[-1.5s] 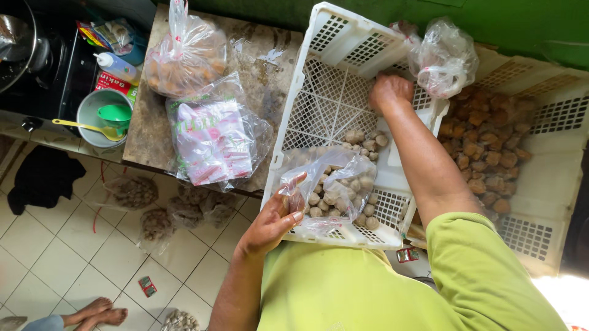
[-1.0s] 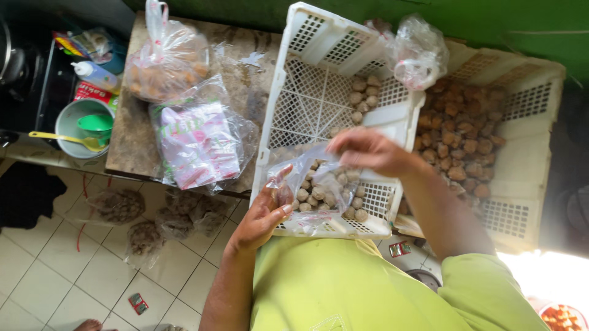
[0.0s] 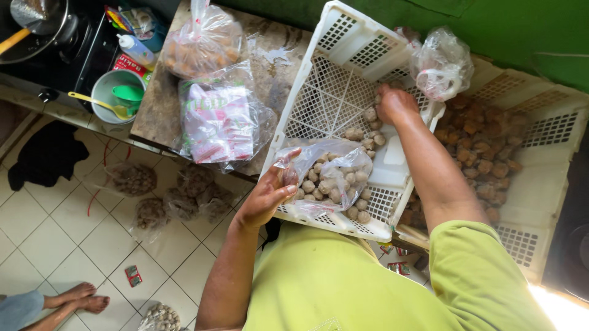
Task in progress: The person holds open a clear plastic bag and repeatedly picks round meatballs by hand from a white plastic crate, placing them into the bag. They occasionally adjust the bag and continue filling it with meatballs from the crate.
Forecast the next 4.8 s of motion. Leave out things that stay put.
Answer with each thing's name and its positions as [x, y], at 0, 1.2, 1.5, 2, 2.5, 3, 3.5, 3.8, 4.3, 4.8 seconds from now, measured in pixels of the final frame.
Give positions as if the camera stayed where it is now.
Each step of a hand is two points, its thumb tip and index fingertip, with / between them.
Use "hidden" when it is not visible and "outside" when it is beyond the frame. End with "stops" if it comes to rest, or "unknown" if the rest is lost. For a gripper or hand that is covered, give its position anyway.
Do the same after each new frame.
left hand: [295, 190]/[299, 152] [299, 201]/[304, 160] [298, 204]/[302, 162] [300, 203]/[306, 162] [300, 202]/[305, 161] [296, 200]/[303, 162] [301, 200]/[307, 161] [300, 204]/[314, 177] [307, 240]/[298, 236] [312, 224]/[319, 218]
right hand: [379, 105]/[377, 87] [374, 113]/[373, 102] [334, 187]/[327, 174] [372, 135]/[372, 135] [334, 195]/[324, 176] [369, 139]/[368, 138] [333, 189]/[329, 176] [380, 123]/[376, 120] [376, 129]/[379, 119] [372, 140]/[373, 136]

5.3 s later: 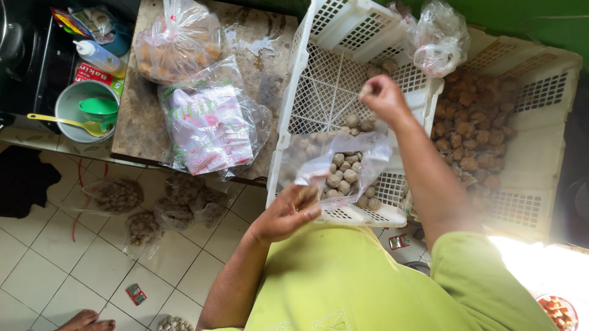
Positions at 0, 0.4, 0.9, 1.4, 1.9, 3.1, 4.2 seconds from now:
clear plastic bag of meatballs: [331, 167] [327, 171] [326, 169] [329, 166] [331, 168] [331, 166] [338, 129]
left hand: [321, 212]/[328, 181] [311, 200]/[313, 163] [305, 202]/[304, 171] [303, 183]/[303, 153] [312, 190]/[312, 159] [309, 179]/[309, 149] [308, 100]/[313, 66]
right hand: [356, 95]/[362, 83] [335, 178]/[330, 168] [370, 84]/[371, 79] [356, 87]/[366, 76] [358, 104]/[359, 96] [377, 110]/[370, 90] [370, 180]/[368, 176]

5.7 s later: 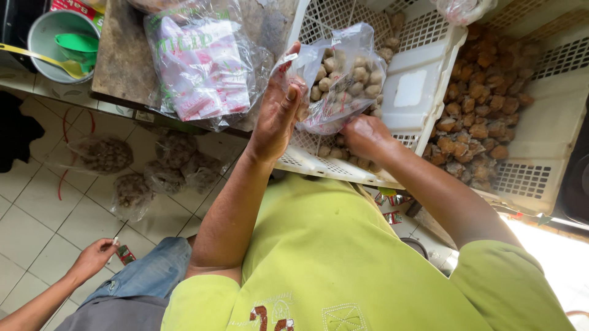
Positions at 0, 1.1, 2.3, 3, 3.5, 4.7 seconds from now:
clear plastic bag of meatballs: [341, 81] [338, 79] [342, 78] [340, 75] [341, 78] [314, 83]
left hand: [296, 90]/[296, 48] [300, 95]/[302, 55] [300, 95]/[300, 57] [303, 92]/[308, 56] [323, 103]/[329, 69] [351, 55]/[355, 72]
right hand: [348, 137]/[347, 136] [356, 130]/[353, 124] [355, 138]/[337, 131] [357, 147]/[350, 139] [342, 73]/[365, 42] [351, 104]/[349, 78]

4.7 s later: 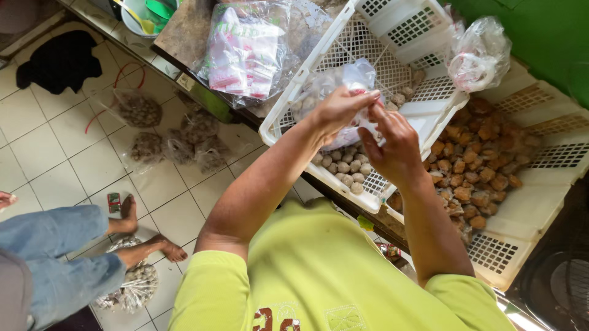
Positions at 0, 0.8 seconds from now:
clear plastic bag of meatballs: [339, 103] [352, 91]
left hand: [376, 92]/[376, 107] outside
right hand: [363, 129]/[368, 108] [336, 188]/[342, 169]

